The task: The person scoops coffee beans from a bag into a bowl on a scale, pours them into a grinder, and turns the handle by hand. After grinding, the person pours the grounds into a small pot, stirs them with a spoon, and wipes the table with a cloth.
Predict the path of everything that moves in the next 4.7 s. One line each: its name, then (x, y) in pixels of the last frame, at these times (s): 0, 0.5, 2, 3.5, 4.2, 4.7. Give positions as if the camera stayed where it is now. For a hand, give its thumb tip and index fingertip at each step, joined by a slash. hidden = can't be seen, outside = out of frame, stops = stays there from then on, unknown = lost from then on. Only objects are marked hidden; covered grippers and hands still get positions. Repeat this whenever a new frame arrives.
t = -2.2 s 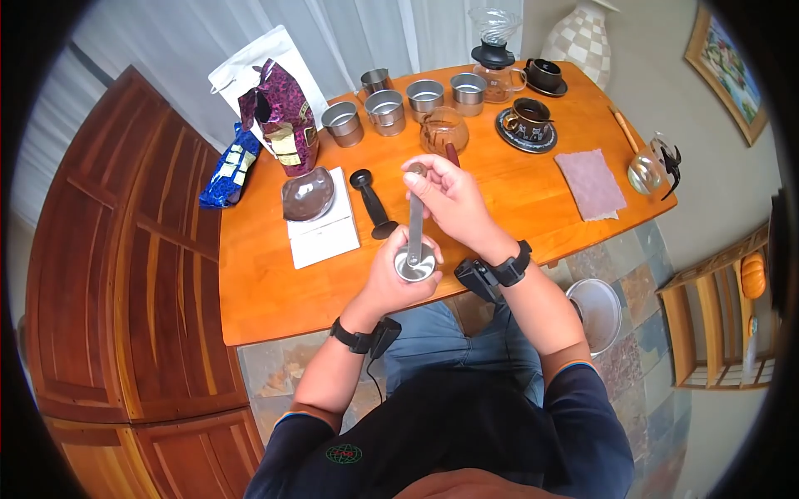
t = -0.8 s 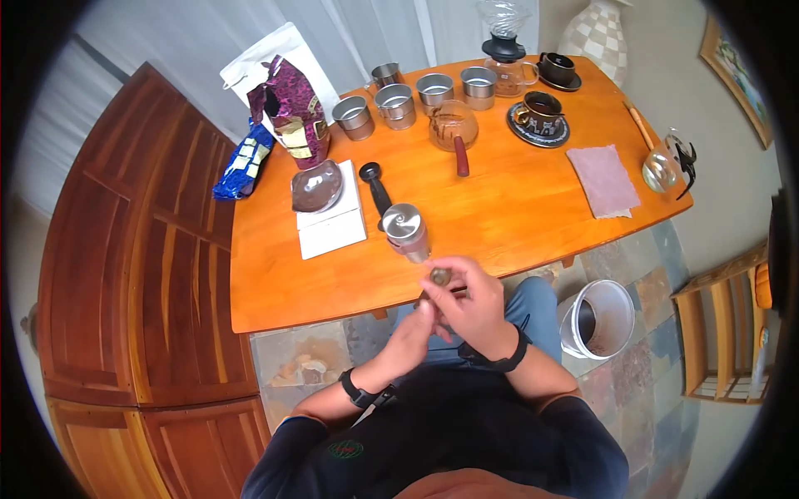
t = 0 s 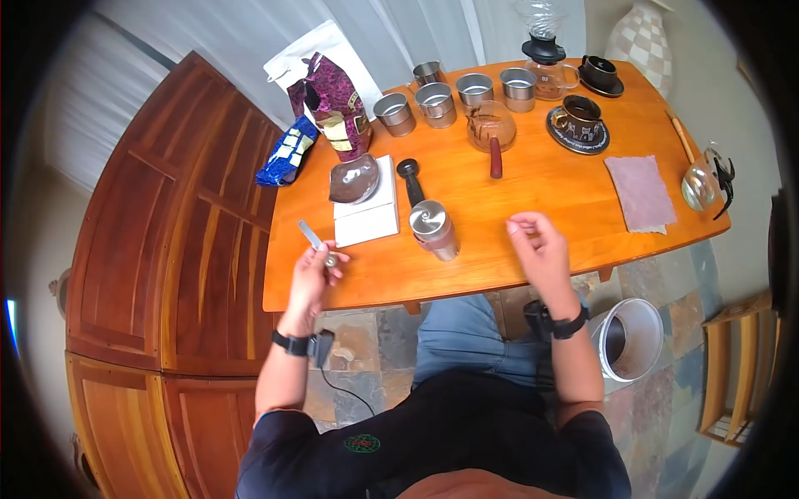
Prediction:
metal grinder crank handle: (316, 242) (303, 221) (327, 215) stops
left hand: (322, 244)/(335, 246) (304, 221)/(302, 237) (331, 247)/(325, 224) (310, 250)/(308, 221) (309, 249)/(295, 221) (426, 246)/(387, 206)
right hand: (510, 228)/(513, 220) (523, 225)/(523, 226) (533, 218)/(535, 225) (528, 217)/(531, 229) (527, 220)/(531, 233) (525, 224)/(530, 234)

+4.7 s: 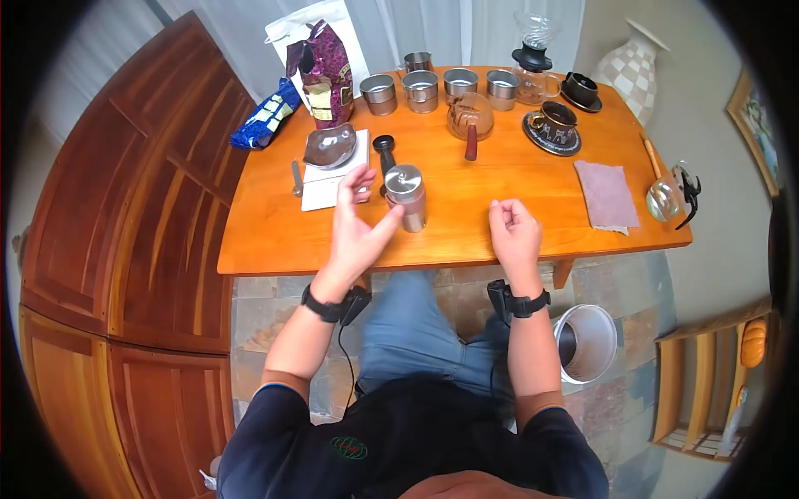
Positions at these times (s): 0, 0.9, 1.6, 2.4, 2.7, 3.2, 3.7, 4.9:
steel grinder body with brown band: (404, 186) (412, 194) (414, 196) (447, 203) (446, 210) (466, 201) (471, 216) (469, 212)
steel grinder catch cup: (413, 218) (424, 229) (437, 235) hidden hidden (452, 260) (457, 270) (461, 264)
left hand: (397, 209)/(365, 164) (440, 199)/(414, 162) (433, 201)/(425, 168) (472, 212)/(455, 179) (473, 224)/(460, 188) (487, 223)/(484, 186) (488, 237)/(490, 200) (485, 237)/(489, 202)
right hand: (494, 202)/(498, 214) (483, 212)/(489, 221) (419, 247)/(414, 220) (427, 231)/(437, 205) (427, 251)/(430, 220) (437, 236)/(445, 202) (446, 257)/(444, 227) (454, 260)/(441, 224)

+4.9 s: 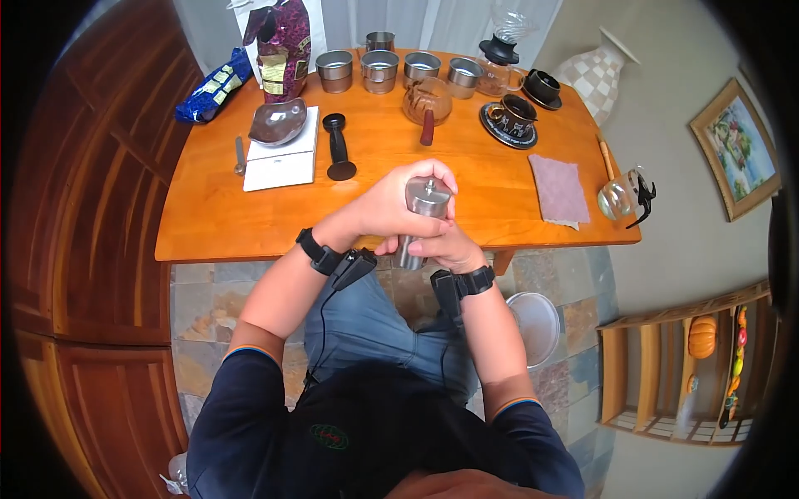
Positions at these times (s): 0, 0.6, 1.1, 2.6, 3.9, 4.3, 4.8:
steel grinder body with brown band: (427, 200) (413, 194) (414, 200) (411, 200) (242, 200) (216, 214) (233, 205)
steel grinder catch cup: (411, 252) (403, 252) (401, 262) (403, 255) (411, 224) (409, 225) (402, 216)
left hand: (444, 227)/(449, 191) (434, 217)/(434, 182) (433, 220)/(427, 185) (431, 216)/(429, 184) (220, 177)/(227, 177) (194, 197)/(204, 195) (207, 191)/(217, 188)
right hand: (409, 249)/(395, 211) (388, 233)/(391, 204) (386, 241)/(390, 205) (386, 256)/(381, 232) (379, 233)/(397, 209) (378, 236)/(394, 208) (375, 231)/(391, 199)

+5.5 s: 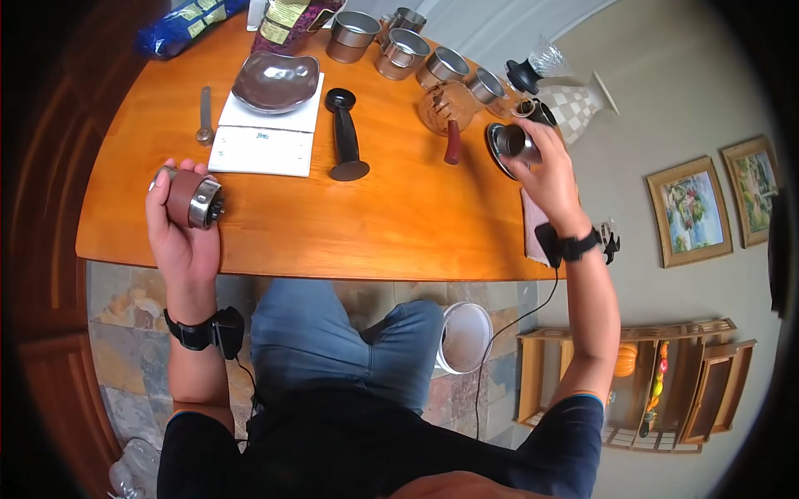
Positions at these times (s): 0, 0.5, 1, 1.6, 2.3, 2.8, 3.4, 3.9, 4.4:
steel grinder catch cup: (517, 143) (493, 97) (479, 90) (467, 96) (479, 102) (473, 101) stops
right hand: (512, 158)/(518, 123) (496, 110)/(499, 81) (491, 102)/(476, 74) (486, 104)/(463, 82) (497, 114)/(477, 86) (490, 111)/(466, 89) (488, 113)/(467, 85) (491, 101)/(465, 81) (493, 107)/(471, 82)

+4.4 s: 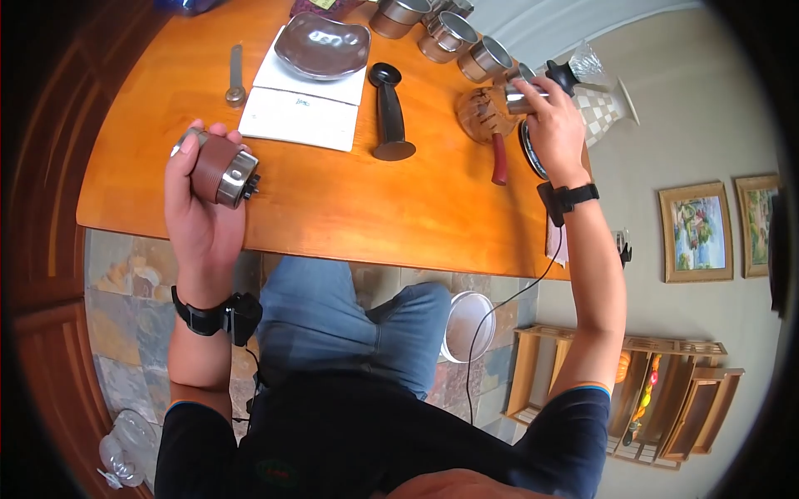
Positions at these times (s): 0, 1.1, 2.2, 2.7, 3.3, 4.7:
steel grinder body with brown band: (218, 168) (221, 163) (384, 189) (415, 200) (428, 201) (410, 209)
steel grinder catch cup: (521, 99) (491, 249) (411, 231) (415, 240) (418, 235) (411, 240)
left hand: (183, 142)/(202, 124) (194, 134)/(203, 121) (434, 195)/(427, 149) (451, 211)/(464, 180) (464, 208)/(471, 171) (439, 185)/(443, 185)
right hand: (541, 107)/(525, 80) (460, 241)/(509, 221) (385, 244)/(417, 198) (392, 243)/(419, 208) (396, 243)/(423, 207) (385, 243)/(419, 205)

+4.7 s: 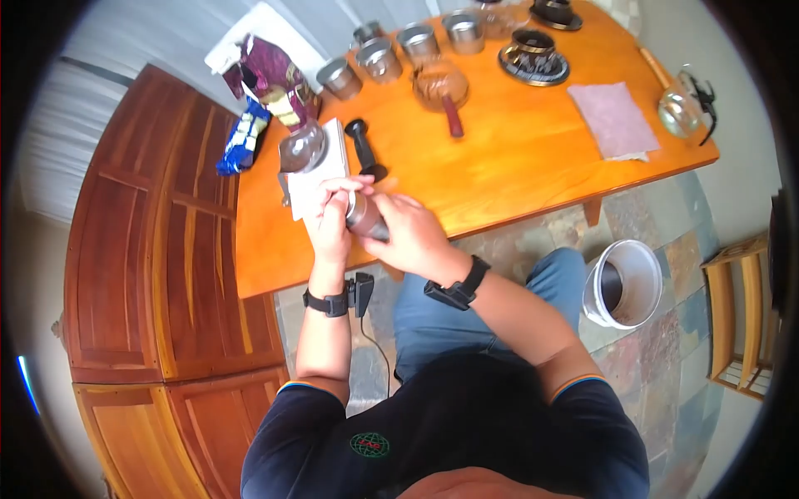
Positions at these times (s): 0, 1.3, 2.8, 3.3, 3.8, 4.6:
steel grinder body with brown band: (357, 211) (230, 233) (238, 187) stops
steel grinder catch cup: (378, 228) (258, 239) (260, 198) stops
left hand: (338, 193)/(356, 186) (243, 221)/(224, 225) (271, 225)/(254, 216) (270, 238)/(252, 234) (262, 230)/(249, 226) (263, 233)/(248, 228)
right hand: (368, 238)/(374, 203) (366, 238)/(370, 215) (368, 235)/(372, 215) (440, 293)/(437, 270) (718, 150)/(721, 145) (722, 102)/(714, 113)

